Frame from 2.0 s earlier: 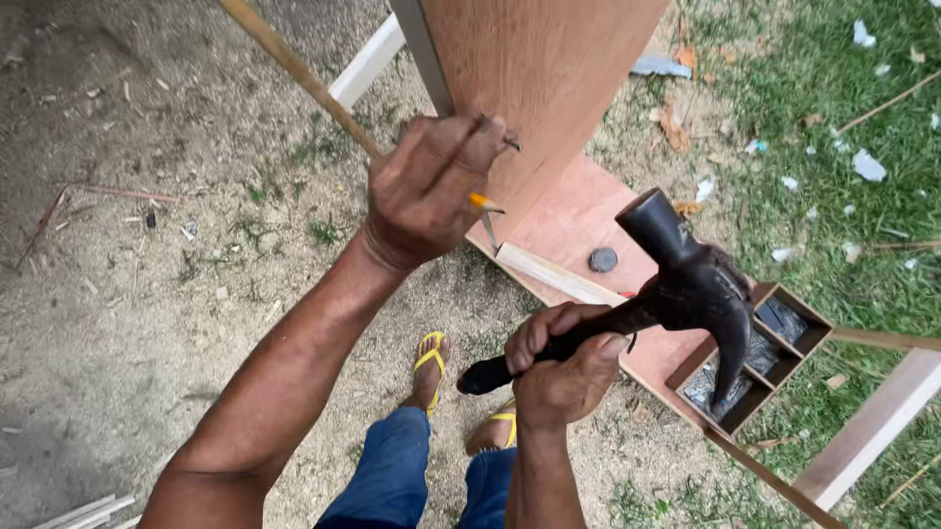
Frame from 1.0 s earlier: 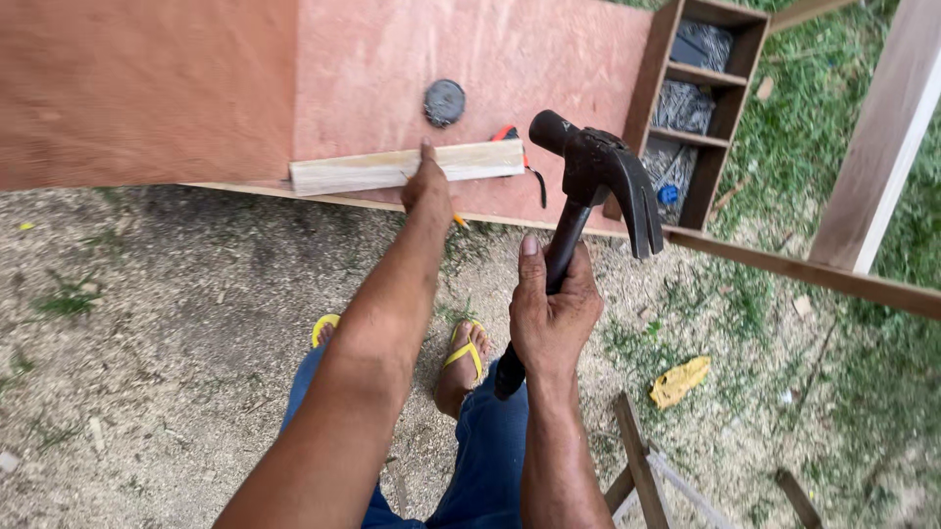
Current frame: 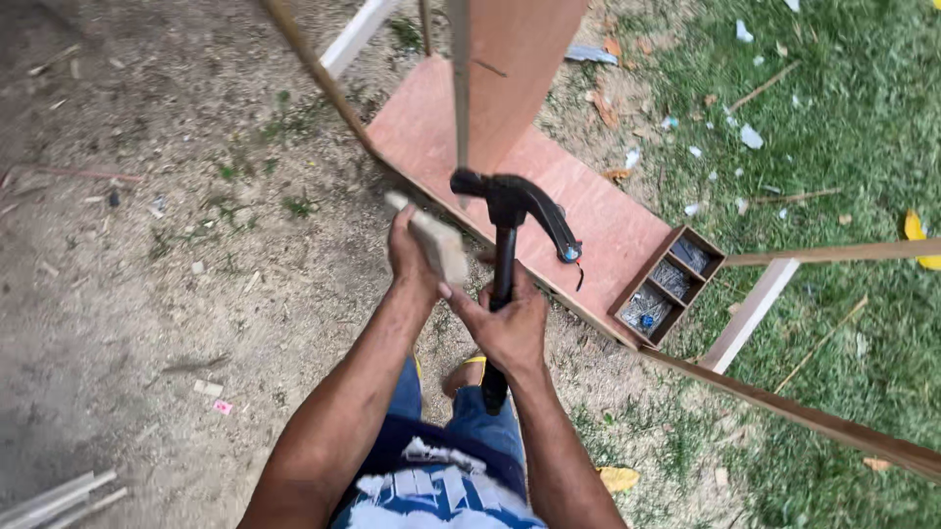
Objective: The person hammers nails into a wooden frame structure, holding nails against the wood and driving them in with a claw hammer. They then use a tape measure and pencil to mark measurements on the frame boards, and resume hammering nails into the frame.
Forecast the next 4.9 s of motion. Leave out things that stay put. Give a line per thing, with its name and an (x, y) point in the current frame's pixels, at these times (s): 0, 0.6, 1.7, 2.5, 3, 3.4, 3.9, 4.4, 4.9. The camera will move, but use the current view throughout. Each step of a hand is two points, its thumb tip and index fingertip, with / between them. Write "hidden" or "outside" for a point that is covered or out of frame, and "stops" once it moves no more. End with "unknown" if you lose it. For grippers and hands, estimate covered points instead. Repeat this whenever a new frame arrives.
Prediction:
black claw hammer: (506, 250) (418, 308) (434, 152) (510, 107) (516, 122) (562, 120) (543, 191) (536, 129) (547, 137)
yellow pencil: hidden hidden hidden (320, 127) (303, 124) (289, 125) (397, 167) (376, 85) (374, 69)
short pale wooden board: (431, 238) (346, 245) (340, 157) (354, 71) (359, 99) (334, 79) (377, 97) (339, 1) (365, 15)
left hand: (408, 208)/(431, 219) (344, 195)/(375, 203) (303, 94)/(330, 100) (358, 121)/(307, 70) (335, 113)/(296, 55) (343, 104)/(291, 108) (421, 98)/(433, 110) (391, 25)/(394, 37) (394, 23)/(397, 34)
right hand: (449, 290)/(480, 268) (325, 356)/(365, 345) (379, 229)/(390, 181) (388, 190)/(451, 105) (398, 161)/(463, 139) (470, 136)/(480, 147) (467, 188)/(494, 179) (495, 132)/(491, 126) (510, 128)/(502, 137)

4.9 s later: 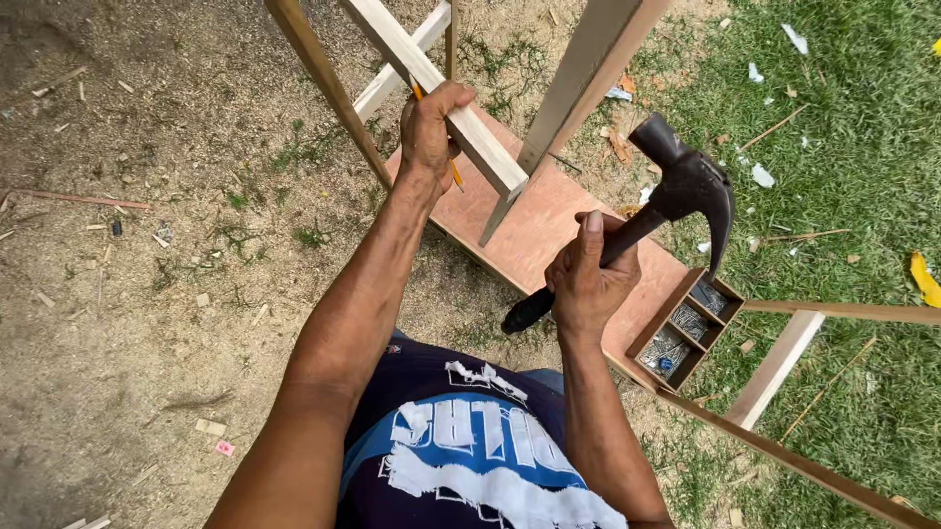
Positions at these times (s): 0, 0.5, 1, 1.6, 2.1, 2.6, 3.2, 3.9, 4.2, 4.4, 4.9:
black claw hammer: (635, 228) (620, 230) (613, 236) (597, 193) (631, 152) (629, 261) (640, 279) (637, 278) (588, 250) (666, 325) (670, 349)
yellow pencil: (438, 138) (423, 121) (419, 116) (430, 113) (437, 112) (469, 164) (473, 160) stops
short pale wooden board: (438, 91) (419, 78) (421, 84) (437, 89) (434, 77) (440, 83) (431, 78) stops
left hand: (464, 96)/(463, 104) (445, 74)/(449, 79) (437, 69)/(441, 75) (454, 72)/(458, 68) (464, 67)/(467, 65) (494, 112)/(504, 115) (510, 114)/(511, 127) (517, 123)/(520, 129) (515, 121)/(510, 131) (515, 126)/(517, 132) (516, 129)/(519, 126)
right hand: (597, 218)/(582, 221) (582, 223)/(572, 227) (546, 223)/(579, 222) (534, 168)/(577, 173) (542, 130)/(617, 130) (635, 282)/(595, 261) (638, 294)/(601, 284) (639, 301)/(600, 293) (601, 270)/(565, 278) (669, 344)/(621, 326) (665, 354)/(618, 331)

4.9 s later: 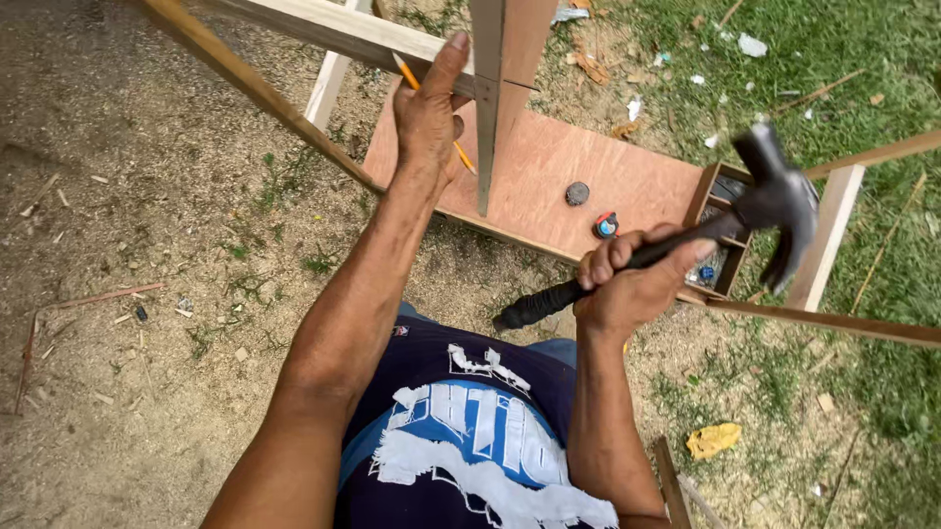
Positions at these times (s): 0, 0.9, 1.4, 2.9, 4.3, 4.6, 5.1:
black claw hammer: (698, 235) (699, 243) (574, 176) (578, 174) (586, 169) (577, 163) (570, 163)
yellow pencil: (435, 115) (452, 112) (455, 111) (455, 102) stops
short pale wooden board: (353, 32) (390, 41) (397, 43) stops
left hand: (458, 59)/(464, 60) (481, 50)/(474, 93) (487, 52)/(483, 90) (484, 48)/(486, 36) (482, 38)/(481, 28) (483, 37)/(483, 30) (477, 40)/(478, 37)
right hand: (694, 243)/(637, 238) (708, 255)/(649, 238) (584, 191)/(546, 210) (583, 186)/(544, 204) (596, 182)/(557, 200) (585, 179)/(548, 197) (577, 177)/(542, 194)

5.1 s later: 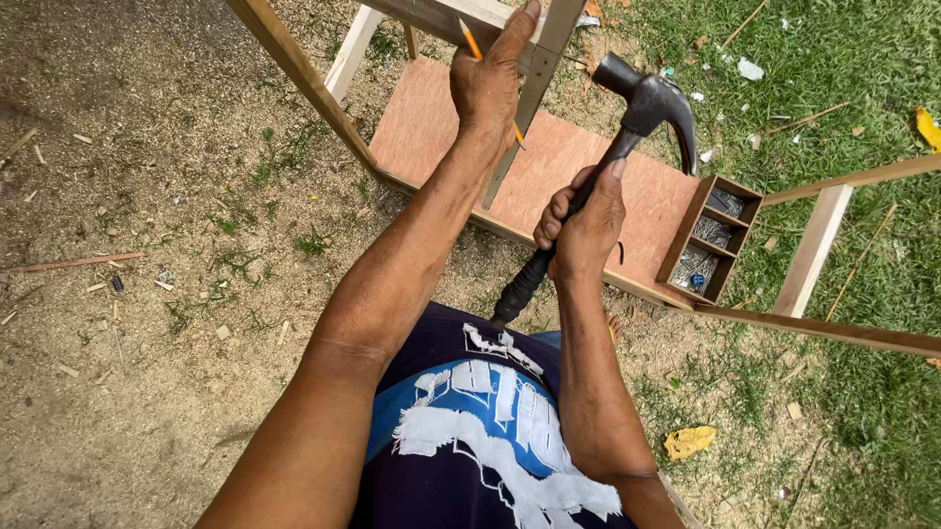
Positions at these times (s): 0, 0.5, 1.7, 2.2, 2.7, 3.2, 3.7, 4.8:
black claw hammer: (613, 157) (803, 274) (611, 147) (636, 152) (644, 160) (672, 175) (725, 198) (636, 159)
yellow pencil: (493, 84) (491, 84) (485, 90) (483, 93) (484, 98) (479, 99) (478, 100) (451, 142)
short pale wooden board: (448, 15) (455, 17) (452, 25) outside outside outside outside outside
left hand: (529, 27)/(525, 26) (527, 33)/(522, 28) (528, 34)/(509, 70) (526, 36)/(513, 77) (523, 37)/(527, 45) (523, 38)/(520, 32) (517, 40)/(521, 35) (481, 122)/(498, 106)
right hand: (620, 171)/(580, 186) (831, 273)/(757, 238) (618, 168)/(580, 193) (639, 168)/(597, 196) (642, 182)/(600, 195) (681, 193)/(627, 208) (744, 213)/(678, 208) (581, 169)/(581, 170)

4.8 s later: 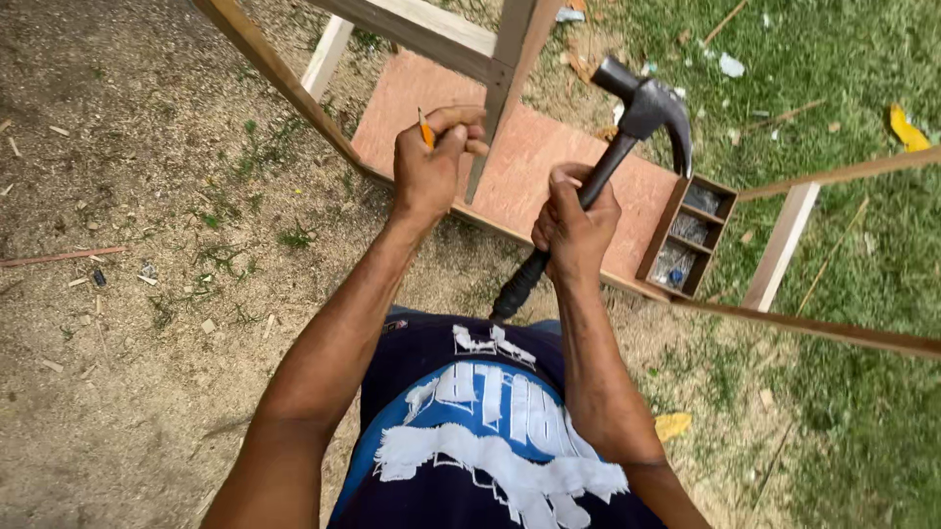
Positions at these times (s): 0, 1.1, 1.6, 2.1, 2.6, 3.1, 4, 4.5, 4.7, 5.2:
black claw hammer: (609, 162) (612, 137) (600, 153) (606, 175) (593, 170) (630, 186) (625, 196) (628, 189) (625, 181) (644, 196)
yellow pencil: (432, 143) (490, 176) (494, 151) (495, 140) stops
steel nail: hidden (549, 139) (545, 110) (537, 90) (533, 78) (533, 76) (537, 78) stops
left hand: (462, 123)/(478, 108) (529, 139)/(536, 135) (514, 100)/(519, 102) (511, 84)/(517, 89) (511, 75)/(510, 80) (511, 71)/(516, 76) (512, 80)/(515, 87) (516, 77)/(519, 84) (519, 77)/(522, 82) (516, 86)/(517, 93)
right hand: (557, 171)/(558, 171) (557, 135)/(556, 155) (559, 150)/(555, 166) (566, 178)/(563, 195) (611, 183)/(553, 200) (636, 190)/(581, 201) (625, 202)/(574, 212) (625, 196)/(580, 214) (633, 199)/(585, 218) (653, 213)/(601, 221)

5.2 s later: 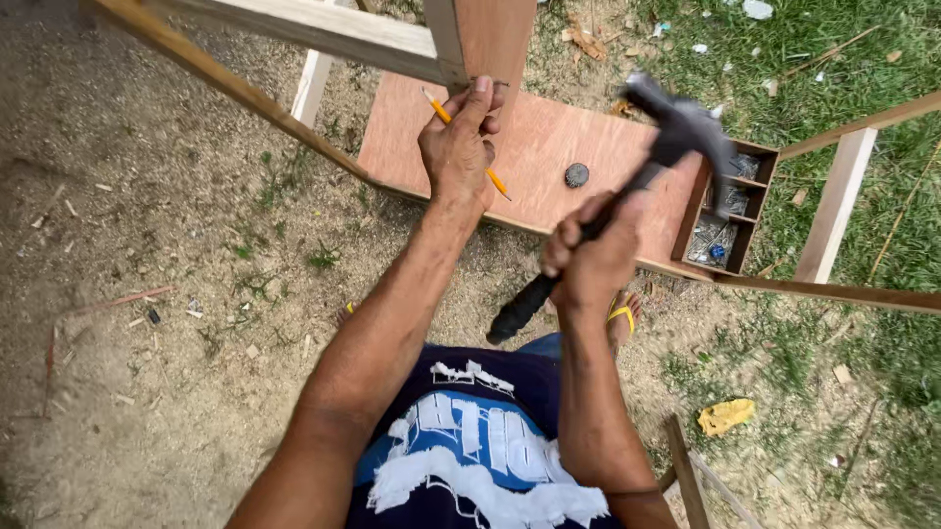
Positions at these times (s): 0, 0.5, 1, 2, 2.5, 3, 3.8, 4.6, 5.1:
black claw hammer: (632, 188) (695, 227) (667, 223) (560, 187) (540, 170) (552, 159) (527, 168) (536, 163) (547, 171)
yellow pencil: (468, 144) (424, 129) (430, 125) (441, 129) (440, 132) (434, 133) (444, 131) (450, 134) (442, 136)
short pale wooden board: (301, 26) (297, 37) (282, 26) (276, 37) (275, 44) (265, 55) (297, 72) (303, 58) (305, 69)
left hand: (483, 91)/(489, 96) (454, 87)/(418, 48) (455, 80)/(442, 62) (467, 84)/(453, 62) (469, 93)/(455, 66) (470, 91)/(454, 63) (475, 89)/(461, 64) (476, 89)/(456, 60) (476, 92)/(461, 67)
right hand: (644, 206)/(590, 220) (690, 236)/(631, 237) (685, 240)/(620, 230) (592, 182)/(549, 203) (561, 182)/(520, 212) (557, 191)/(521, 215) (540, 181)/(509, 215) (554, 173)/(524, 210) (553, 176)/(525, 211)

